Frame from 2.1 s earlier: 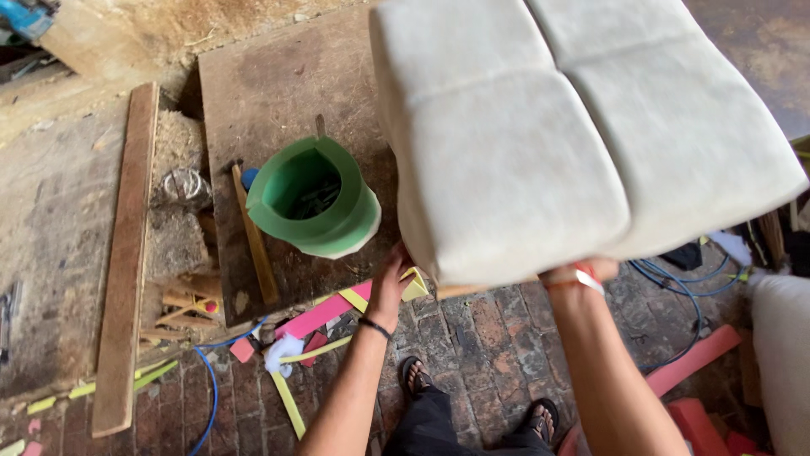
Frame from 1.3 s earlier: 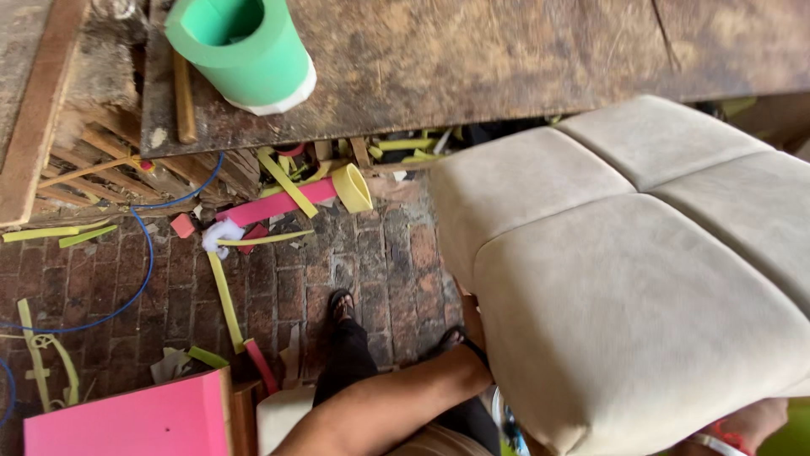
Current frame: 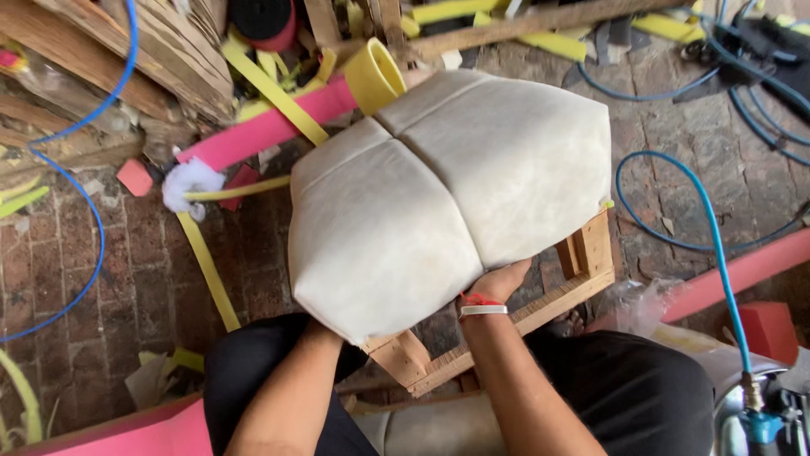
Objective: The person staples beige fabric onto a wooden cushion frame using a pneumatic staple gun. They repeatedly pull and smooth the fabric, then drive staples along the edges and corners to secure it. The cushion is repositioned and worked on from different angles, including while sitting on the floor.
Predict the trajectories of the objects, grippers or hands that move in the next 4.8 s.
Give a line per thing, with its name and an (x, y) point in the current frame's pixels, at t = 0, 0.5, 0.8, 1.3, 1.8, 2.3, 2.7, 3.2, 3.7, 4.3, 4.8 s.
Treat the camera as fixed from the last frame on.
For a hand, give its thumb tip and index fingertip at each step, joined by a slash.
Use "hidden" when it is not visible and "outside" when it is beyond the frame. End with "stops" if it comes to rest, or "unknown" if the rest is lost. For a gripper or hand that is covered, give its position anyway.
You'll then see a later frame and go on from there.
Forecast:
beige upholstered cushion on wooden frame: (456, 222) (467, 245) (465, 252) (461, 236) (466, 236) (467, 233) (467, 234) (467, 237) (464, 243) stops
left hand: (339, 234)/(365, 231) (318, 230)/(297, 196) (344, 236)/(304, 207) (322, 224)/(298, 203) (306, 228)/(309, 201) (302, 224)/(310, 198) (297, 225)/(310, 200) (305, 228)/(324, 211) stops
right hand: (538, 242)/(510, 220) (512, 248)/(477, 239) (550, 246)/(534, 250) (582, 240)/(595, 228) (580, 247)/(596, 235) (563, 241)/(579, 241) (558, 241)/(573, 247) (556, 243)/(579, 249) (556, 246)/(581, 243) (537, 252)/(611, 219) (541, 249)/(604, 214)

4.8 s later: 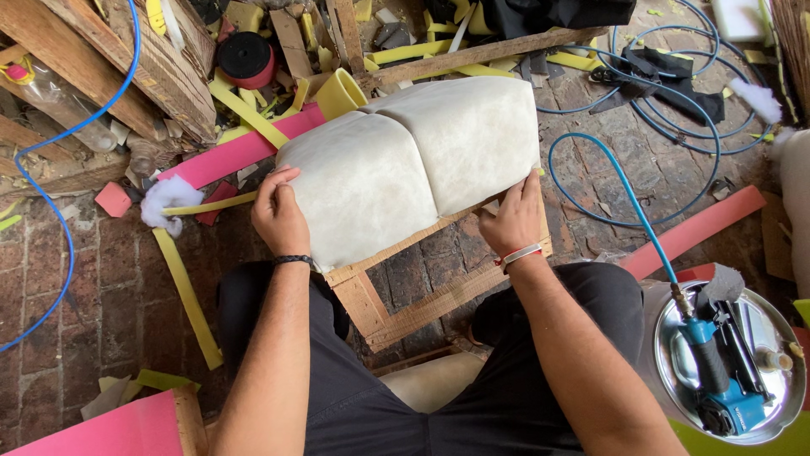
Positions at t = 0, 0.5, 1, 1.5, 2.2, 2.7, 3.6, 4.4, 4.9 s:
left hand: (280, 181)/(296, 167) (282, 181)/(294, 167) (282, 182)/(293, 168) (338, 185)/(327, 159) (379, 192)/(365, 151) (380, 195)/(370, 159) (322, 186)/(324, 174) (395, 201)/(395, 172) (394, 205)/(398, 180)
right hand: (484, 205)/(527, 167) (461, 211)/(457, 177) (471, 202)/(461, 182) (461, 204)/(460, 182) (408, 156)/(408, 121) (414, 169)/(415, 134) (418, 172)/(419, 132) (397, 229)/(400, 179) (404, 219)/(409, 190)

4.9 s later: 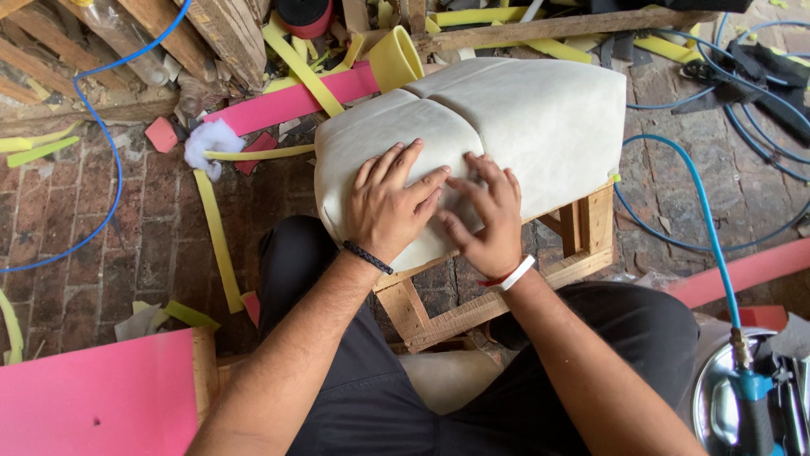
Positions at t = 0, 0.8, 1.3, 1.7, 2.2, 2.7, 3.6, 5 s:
beige upholstered cushion on wooden frame: (471, 185) (471, 190) (467, 195) (466, 194) (467, 194) (468, 192) (467, 194) (460, 215)
left hand: (435, 193)/(444, 167) (439, 202)/(452, 177) (437, 200)/(452, 174) (436, 199)/(451, 172) (436, 200)/(450, 173) (435, 199)/(450, 172) (435, 199)/(450, 172) (420, 214)/(435, 187)
right hand: (443, 212)/(455, 180) (543, 320)/(521, 339) (568, 310)/(526, 330) (590, 342)/(540, 361) (582, 363)/(528, 363) (521, 389)/(529, 378) (519, 389)/(530, 377) (774, 380)/(778, 381)

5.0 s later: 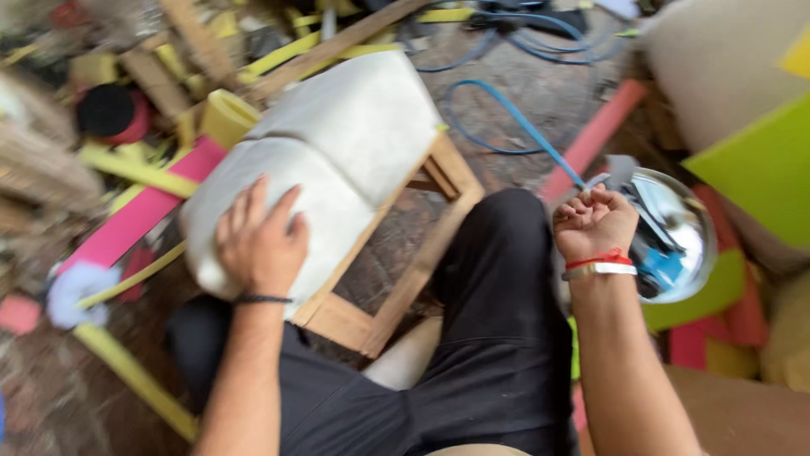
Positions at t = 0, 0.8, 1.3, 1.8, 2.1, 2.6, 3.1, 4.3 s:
blue pneumatic staple gun: (651, 251) (638, 245) (638, 246) (667, 150) (491, 103) (477, 124) (471, 129) (457, 133)
left hand: (298, 217)/(296, 188) (337, 185)/(299, 136) (396, 159)/(400, 83) (414, 144)/(374, 49) (413, 143)/(377, 45) (400, 141)/(404, 62) (408, 146)/(402, 64) (390, 154)/(378, 60)
right hand: (592, 188)/(595, 188) (640, 220)/(619, 229) (642, 229)/(626, 235) (669, 145)/(676, 148) (478, 145)/(489, 120) (461, 153)/(471, 156) (458, 155)/(468, 155) (439, 161)/(449, 157)

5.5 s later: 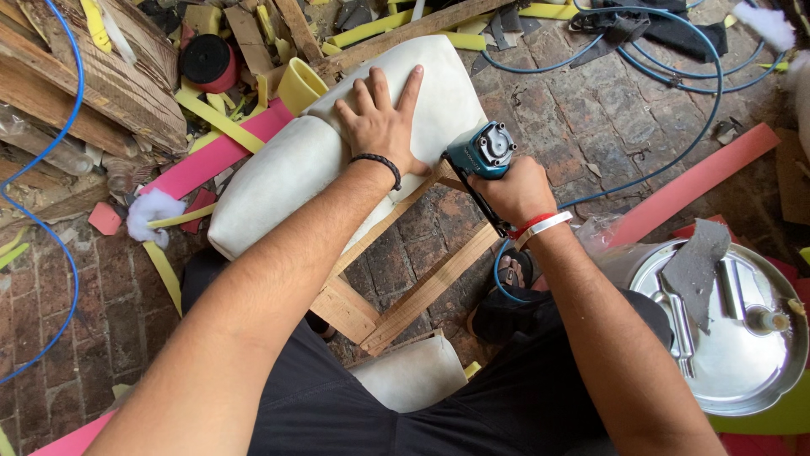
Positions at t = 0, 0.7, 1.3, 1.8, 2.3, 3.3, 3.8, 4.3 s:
blue pneumatic staple gun: (483, 165) (475, 171) (467, 179) (458, 189) (450, 198) (442, 223) stops
left hand: (425, 176)/(416, 60) (410, 183)/(419, 81) (401, 184)/(419, 85) (396, 192)/(419, 92) (380, 185)/(401, 88) (368, 229)/(336, 121) (372, 223)/(332, 118) (368, 221)/(335, 122)
right hand: (473, 183)/(489, 177) (463, 192)/(484, 188) (456, 198)/(477, 191) (447, 207)/(467, 202) (436, 218)/(451, 206) (424, 245)/(435, 239) (426, 245)/(433, 252) (427, 240)/(430, 242)

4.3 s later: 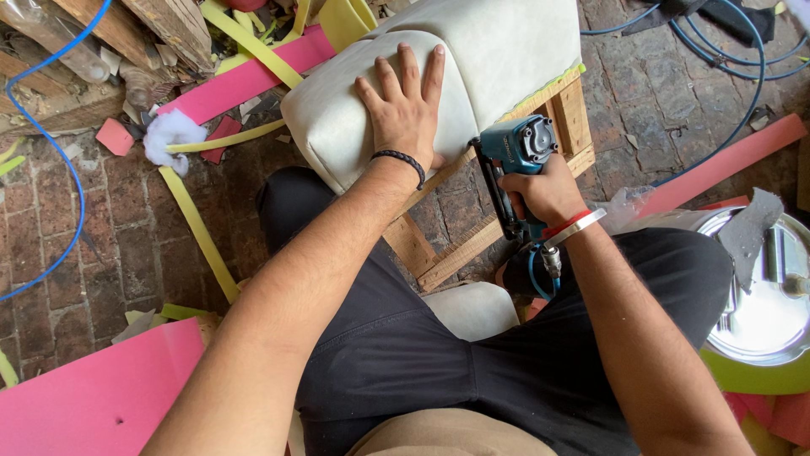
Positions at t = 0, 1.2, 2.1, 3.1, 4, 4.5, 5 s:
blue pneumatic staple gun: (519, 165) (491, 177) (464, 192) (443, 206) (431, 217) (427, 220) (468, 197)
left hand: (436, 160)/(433, 46) (422, 150)/(441, 43) (404, 182)/(439, 73) (383, 186)/(411, 77) (377, 157)/(416, 76) (378, 155)/(418, 77) (371, 157)/(410, 82)
right hand: (504, 183)/(506, 186) (481, 197)/(482, 195) (459, 212)/(469, 212) (441, 231)/(448, 230) (427, 242)/(442, 241) (425, 243)/(442, 240) (457, 225)/(466, 205)

